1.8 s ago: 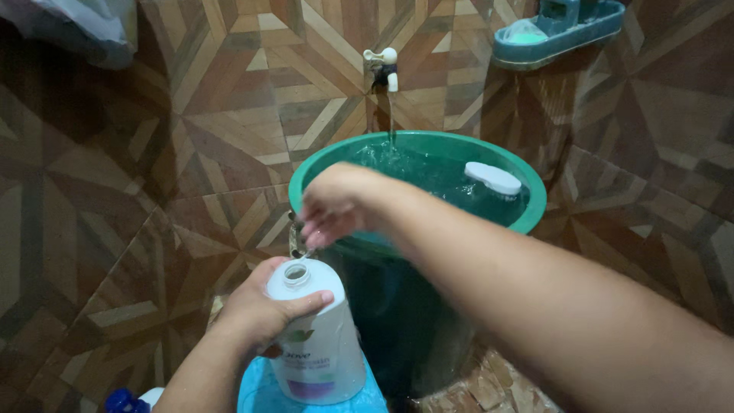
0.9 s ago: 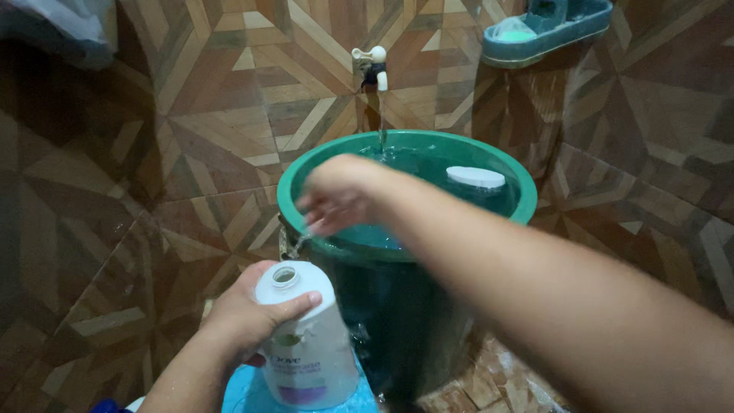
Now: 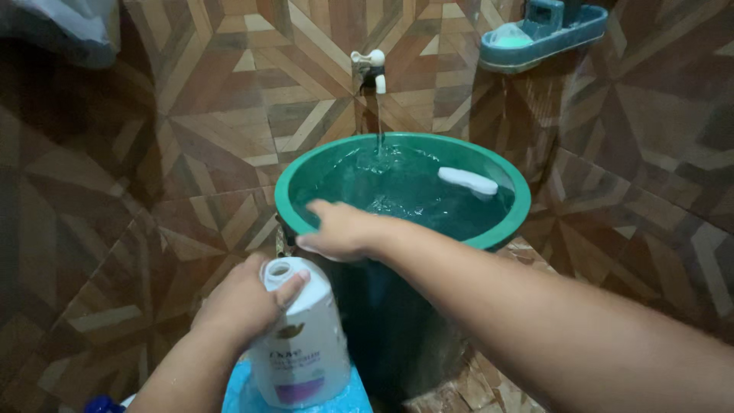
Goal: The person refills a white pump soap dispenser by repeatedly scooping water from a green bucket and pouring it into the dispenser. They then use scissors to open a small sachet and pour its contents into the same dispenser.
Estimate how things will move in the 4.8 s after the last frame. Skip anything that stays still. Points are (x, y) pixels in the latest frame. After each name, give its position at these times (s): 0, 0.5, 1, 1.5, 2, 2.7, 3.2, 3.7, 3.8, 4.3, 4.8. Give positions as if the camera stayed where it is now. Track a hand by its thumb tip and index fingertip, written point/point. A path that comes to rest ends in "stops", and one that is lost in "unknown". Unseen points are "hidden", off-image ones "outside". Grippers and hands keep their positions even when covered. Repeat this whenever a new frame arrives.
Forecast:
white Dove bottle: (297, 337) (295, 332) (214, 293) (191, 297) (204, 231) (180, 192) (156, 179) (161, 186) (142, 182) (123, 171) (105, 169)
left hand: (306, 275)/(271, 264) (300, 322)/(265, 265) (222, 272)/(138, 254) (109, 284)/(79, 310) (138, 287)/(197, 295) (149, 270)/(223, 243) (145, 256)/(224, 233) (146, 267)/(229, 240) (145, 260)/(226, 238) (131, 249)/(214, 225) (109, 251)/(192, 222)
right hand: (295, 241)/(311, 206) (307, 239)/(327, 211) (308, 241)/(323, 215) (307, 238)/(326, 212) (309, 238)/(331, 206) (308, 235)/(333, 201) stops

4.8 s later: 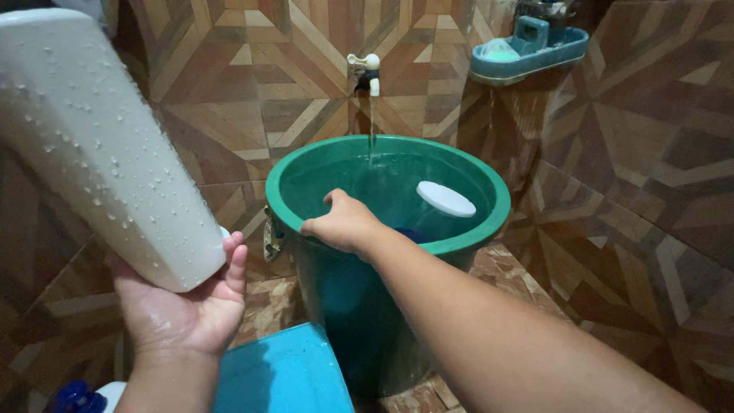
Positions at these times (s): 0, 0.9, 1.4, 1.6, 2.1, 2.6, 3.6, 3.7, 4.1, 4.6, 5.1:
white Dove bottle: (101, 155) (156, 289) (247, 339) (255, 339) (259, 342) (259, 346) (263, 346) (264, 343) (251, 331) (172, 279) (145, 250)
left hand: (101, 238)/(186, 213) (131, 241)/(82, 228) (266, 320)/(205, 262) (276, 324)/(215, 270) (257, 292)/(237, 297) (257, 296)/(253, 267) (285, 332)/(246, 276) (282, 328)/(246, 277) (248, 300)/(205, 255) (81, 279)/(78, 291) (155, 323)/(173, 295)
right hand: (302, 231)/(329, 200) (303, 229)/(328, 204) (340, 205)/(350, 208) (373, 202)/(381, 212) (220, 210)/(227, 230) (362, 206)/(360, 220) (340, 197)/(328, 214) (289, 191)/(278, 217) (276, 231)/(304, 191) (296, 213)/(329, 189) (296, 221)/(332, 188)

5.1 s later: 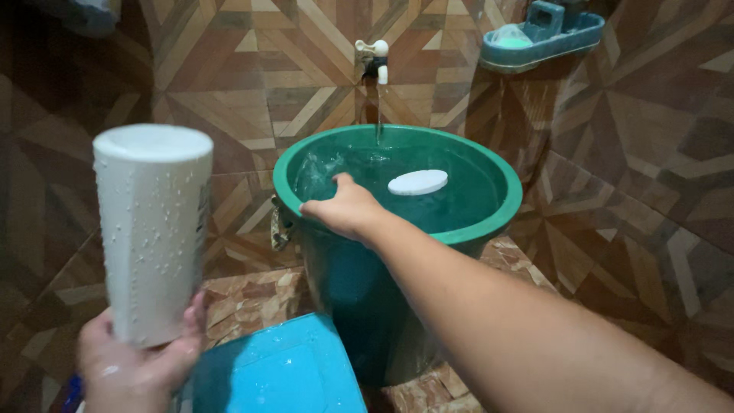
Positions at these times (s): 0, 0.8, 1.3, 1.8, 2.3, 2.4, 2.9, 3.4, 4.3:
white Dove bottle: (153, 235) (164, 147) (130, 147) (108, 151) (94, 154) (94, 153) (112, 148) (251, 143) (380, 166)
left hand: (163, 308)/(180, 281) (162, 242)/(209, 210) (162, 241)/(206, 206) (139, 242)/(195, 205) (129, 245)/(186, 211) (131, 246)/(188, 211) (141, 244)/(197, 207) (200, 177)/(172, 192) (361, 228)/(317, 179)
right hand: (302, 209)/(339, 177) (306, 213)/(342, 178) (305, 214)/(341, 178) (305, 214)/(341, 179) (306, 215)/(341, 180) (306, 215)/(341, 179) (305, 216)/(340, 180) (328, 194)/(347, 112) (377, 198)/(355, 133)

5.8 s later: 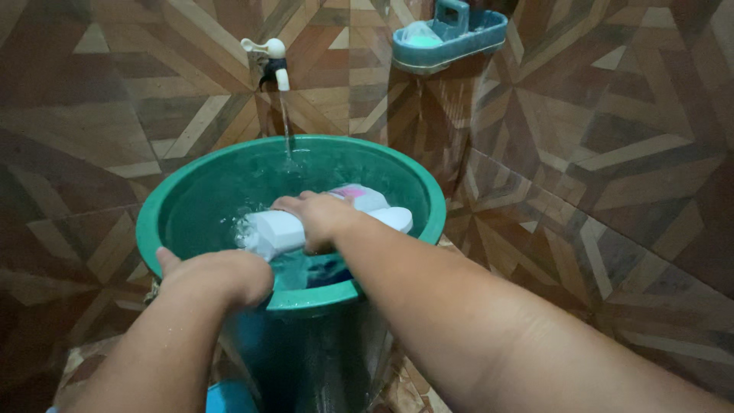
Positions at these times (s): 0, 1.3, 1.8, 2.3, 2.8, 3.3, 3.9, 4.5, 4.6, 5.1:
right hand: (310, 253)/(273, 208) (312, 260)/(274, 212) (311, 262)/(274, 210) (310, 264)/(274, 213) stops

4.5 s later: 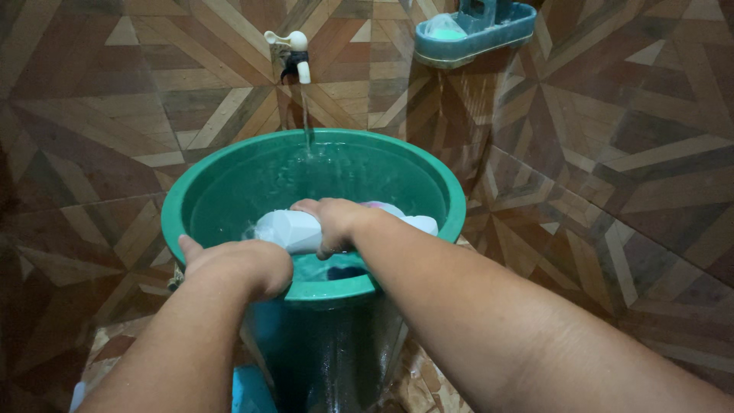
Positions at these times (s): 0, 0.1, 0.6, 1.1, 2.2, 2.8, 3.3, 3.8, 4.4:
white Dove bottle: (328, 226) (328, 226) (329, 227) (329, 227) (329, 226) (338, 222) (347, 223) (346, 221) (333, 226)
right hand: (325, 260)/(292, 209) (325, 260)/(292, 209) (324, 261)/(293, 211) (324, 261)/(292, 212) (327, 263)/(289, 212) (335, 260)/(295, 211) (342, 255)/(299, 214) (341, 256)/(296, 215) (333, 262)/(296, 210)

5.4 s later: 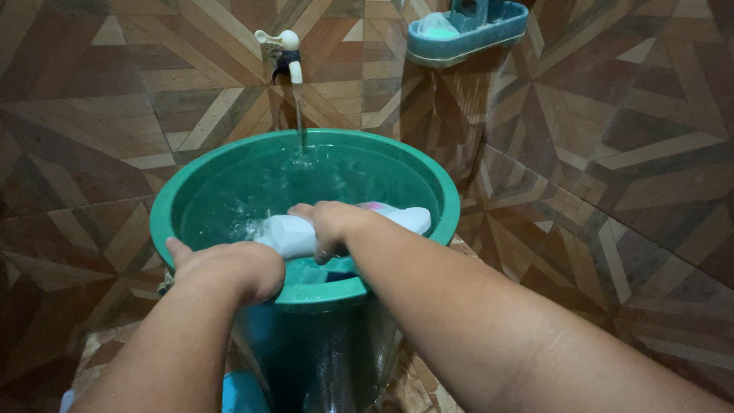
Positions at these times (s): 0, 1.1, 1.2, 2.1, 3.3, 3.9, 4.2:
white Dove bottle: (328, 229) (326, 230) (324, 229) (311, 181) outside outside outside
left hand: (248, 277)/(261, 267) (247, 282)/(261, 268) (248, 281)/(260, 268) (250, 273)/(256, 255) outside/(71, 348) outside/(80, 340) outside/(24, 342)
right hand: (324, 264)/(291, 213) (322, 263)/(289, 212) (319, 262)/(289, 209) (297, 175)/(320, 140) outside/(91, 331) outside/(101, 349) outside

